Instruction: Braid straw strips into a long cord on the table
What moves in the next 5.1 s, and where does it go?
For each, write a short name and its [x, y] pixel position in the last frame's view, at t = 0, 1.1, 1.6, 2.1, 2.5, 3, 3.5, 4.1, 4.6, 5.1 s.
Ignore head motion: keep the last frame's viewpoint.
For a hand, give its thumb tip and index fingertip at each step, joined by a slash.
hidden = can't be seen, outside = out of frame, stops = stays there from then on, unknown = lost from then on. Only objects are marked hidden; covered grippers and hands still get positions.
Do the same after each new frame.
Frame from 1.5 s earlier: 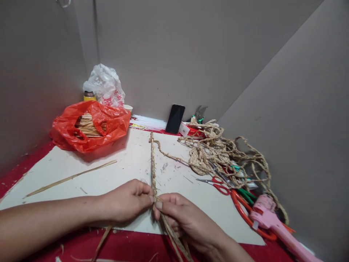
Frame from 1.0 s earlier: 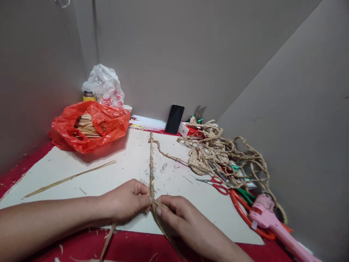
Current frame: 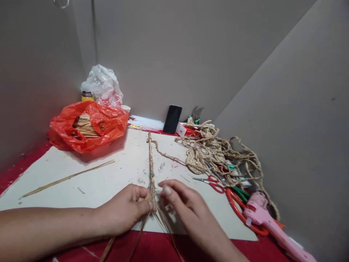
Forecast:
left hand: [160, 207]/[154, 215] [162, 226]/[160, 215] [153, 199]/[151, 213] [155, 204]/[147, 217] [154, 206]/[151, 221] [157, 212]/[153, 221] [157, 209]/[152, 223] [128, 244]/[127, 249] [146, 194]/[150, 195] [150, 207]/[152, 224]
right hand: [165, 191]/[163, 202] [148, 200]/[152, 225] [152, 200]/[150, 216] [152, 210]/[154, 227] [151, 209]/[153, 230] unknown

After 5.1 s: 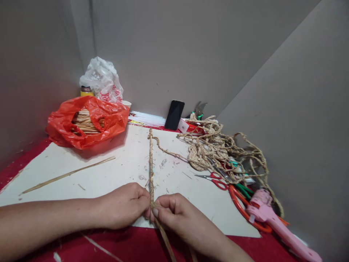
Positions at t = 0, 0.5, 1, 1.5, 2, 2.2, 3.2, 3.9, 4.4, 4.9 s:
braided straw cord: [151, 176] [151, 177] [152, 177] [153, 176] [153, 176] [153, 176] [149, 177] [151, 177] [151, 180] [151, 184]
left hand: [151, 204]/[152, 221] [155, 207]/[148, 220] [156, 216]/[148, 224] [165, 212]/[155, 222] [165, 210]/[159, 219] [156, 212]/[153, 224] [142, 246]/[131, 258] [156, 211]/[149, 227] [154, 210]/[150, 227] [153, 216]/[146, 233]
right hand: [150, 211]/[157, 226] [157, 216]/[166, 238] [150, 243]/[156, 257] [152, 202]/[155, 220] [152, 219]/[141, 211] [153, 204]/[162, 226] [150, 205]/[150, 220] [149, 211]/[147, 230] [158, 215]/[162, 231] [152, 219]/[149, 238]

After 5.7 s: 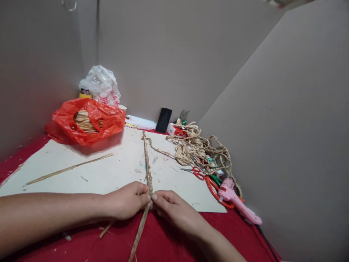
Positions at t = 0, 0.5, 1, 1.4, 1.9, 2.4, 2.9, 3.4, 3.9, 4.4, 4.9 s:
left hand: [156, 199]/[152, 211] [144, 208]/[142, 214] [148, 252]/[146, 261] [154, 198]/[151, 209] [152, 199]/[147, 208] [157, 203]/[149, 211] [160, 202]/[153, 207] [147, 209]/[143, 221] [154, 214]/[151, 221] [155, 199]/[152, 188] [152, 205]/[151, 213]
right hand: [150, 194]/[153, 212] [148, 196]/[154, 212] [151, 197]/[149, 208] [155, 197]/[154, 208] [153, 203]/[153, 214] [143, 231]/[143, 236] [156, 193]/[150, 208] [151, 198]/[155, 217] [154, 199]/[154, 213] [154, 201]/[154, 212] [153, 205]/[157, 217]

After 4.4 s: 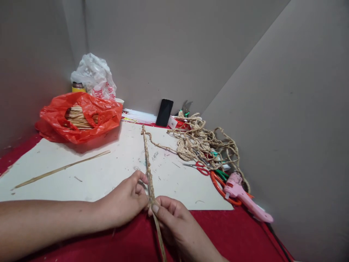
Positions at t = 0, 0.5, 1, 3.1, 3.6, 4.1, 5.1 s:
single flat straw strip: [64, 167] [64, 167] [64, 167] [80, 163] [113, 178] [151, 196] [112, 228]
left hand: [153, 200]/[150, 188] [150, 206]/[149, 215] [149, 201]/[147, 211] [114, 149]/[105, 154] [113, 143]/[111, 145] [150, 202]/[144, 198] [145, 202]/[145, 203]

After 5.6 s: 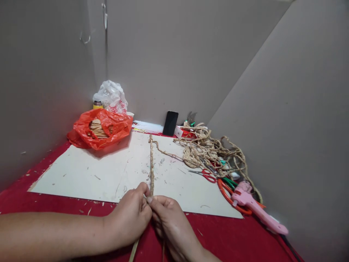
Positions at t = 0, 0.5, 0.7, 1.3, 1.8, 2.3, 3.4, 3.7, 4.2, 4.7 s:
left hand: [148, 206]/[150, 202] [151, 195]/[155, 190] [153, 201]/[154, 201] [157, 198]/[151, 204] [155, 202]/[157, 209] [160, 202]/[153, 212] [160, 202]/[152, 210] [164, 201]/[157, 211] [164, 202]/[157, 209] [155, 208]/[156, 220]
right hand: [148, 194]/[154, 214] [152, 197]/[161, 212] [153, 196]/[160, 211] [160, 203]/[167, 211] [163, 205]/[167, 216] [161, 214]/[156, 219] [162, 214]/[158, 222] [160, 226]/[158, 235] [157, 195]/[161, 211] [156, 196]/[159, 214]

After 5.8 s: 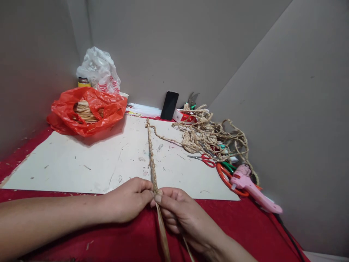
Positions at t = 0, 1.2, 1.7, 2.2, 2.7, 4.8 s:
left hand: [156, 196]/[155, 207] [157, 197]/[150, 209] [163, 196]/[153, 204] [154, 197]/[149, 209] [143, 250]/[146, 242] unknown
right hand: [155, 193]/[156, 206] [151, 207]/[147, 215] [174, 191]/[168, 192] [154, 192]/[162, 213] [153, 195]/[152, 208] [153, 112]/[154, 111]

